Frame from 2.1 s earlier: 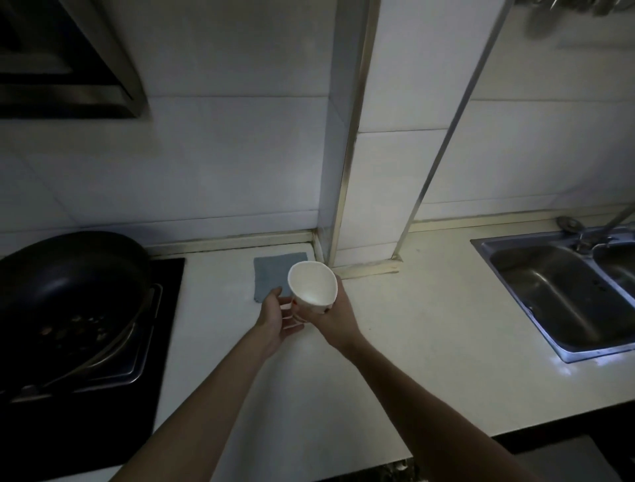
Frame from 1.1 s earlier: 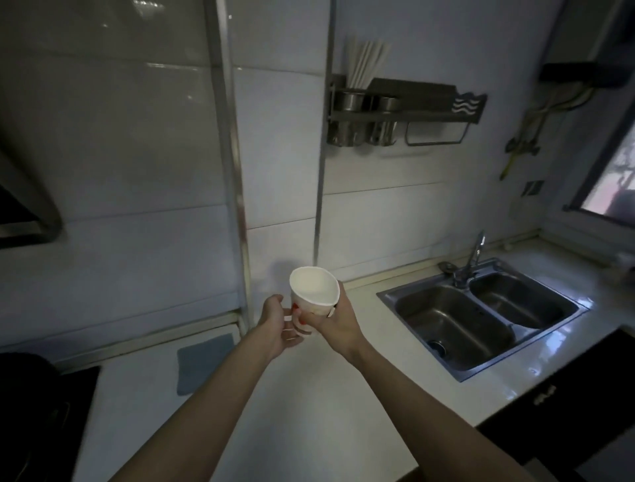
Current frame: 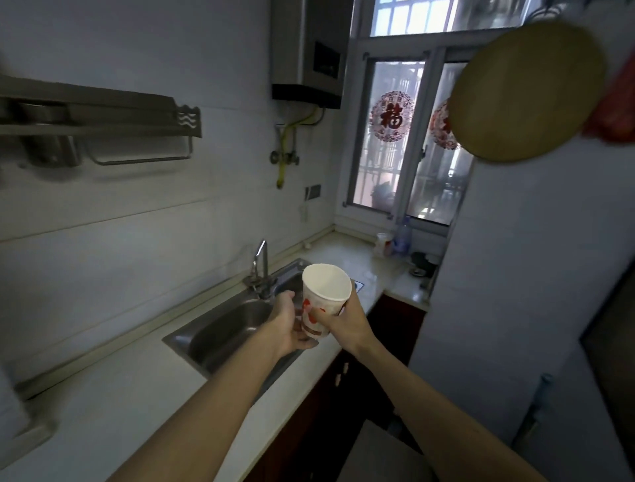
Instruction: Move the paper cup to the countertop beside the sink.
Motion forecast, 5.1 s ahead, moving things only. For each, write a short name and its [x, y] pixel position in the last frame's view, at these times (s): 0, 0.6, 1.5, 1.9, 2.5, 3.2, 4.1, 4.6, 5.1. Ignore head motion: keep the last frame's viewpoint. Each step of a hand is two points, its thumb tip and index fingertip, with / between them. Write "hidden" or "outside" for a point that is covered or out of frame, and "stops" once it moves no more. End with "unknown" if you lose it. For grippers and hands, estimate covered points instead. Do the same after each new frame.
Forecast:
white paper cup with red print: [324, 298] [356, 244] [394, 220] [394, 220] [380, 233] [375, 252] [375, 256] stops
left hand: [296, 295]/[315, 311] [335, 243]/[345, 259] [373, 221]/[383, 234] [374, 222]/[383, 235] [364, 236]/[371, 247] [362, 251]/[369, 260] [364, 254]/[369, 263] [359, 239]/[357, 247] [363, 212]/[354, 211]
right hand: [305, 309]/[328, 279] [342, 257]/[362, 236] [386, 225]/[393, 212] [386, 226]/[392, 213] [375, 235]/[379, 230] [369, 258]/[377, 252] [368, 262]/[378, 256] [376, 247]/[387, 250] [385, 215]/[388, 212]

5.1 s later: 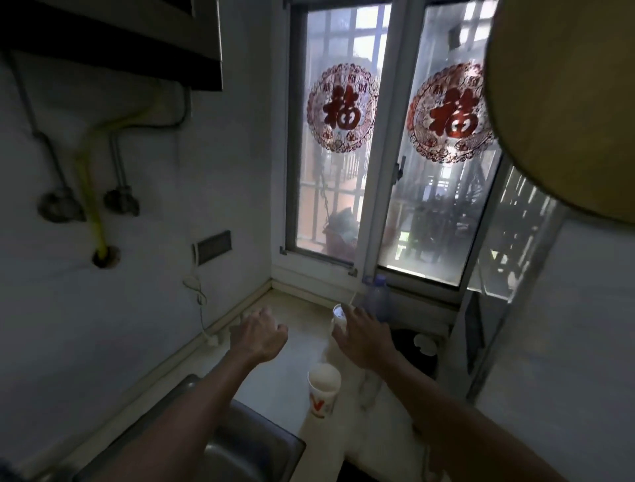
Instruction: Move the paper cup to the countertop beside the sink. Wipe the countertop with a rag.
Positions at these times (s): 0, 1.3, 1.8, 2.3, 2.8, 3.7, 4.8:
left hand: [281, 322]/[267, 313] outside unknown
right hand: [333, 325]/[341, 307] outside/[39, 419] unknown

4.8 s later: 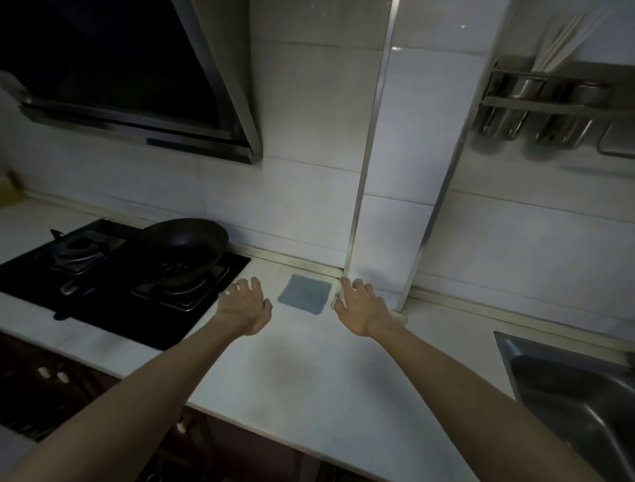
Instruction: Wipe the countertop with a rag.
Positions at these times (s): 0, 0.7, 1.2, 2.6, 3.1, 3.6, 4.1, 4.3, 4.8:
blue-gray square rag: [305, 294] [305, 294] [305, 294] [305, 296] [297, 338] [346, 342] [287, 344] [306, 370] [338, 332]
left hand: [266, 299]/[251, 277] [254, 309]/[244, 287] [252, 314]/[251, 303] [258, 323]/[255, 304] stops
right hand: [336, 298]/[342, 280] [329, 299]/[336, 287] [317, 310]/[329, 304] [284, 293]/[295, 280] [272, 333]/[285, 317] [322, 332]/[339, 316] [260, 343]/[271, 324] [278, 371]/[289, 348] [314, 326]/[329, 308]

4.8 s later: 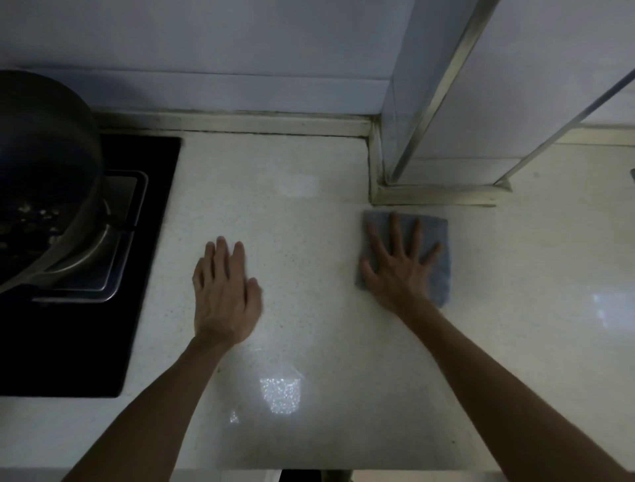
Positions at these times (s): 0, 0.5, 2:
blue-gray square rag: [404, 257] [336, 333] [313, 185]
right hand: [362, 260]/[378, 218] [289, 351]/[296, 303] [274, 193]/[285, 156]

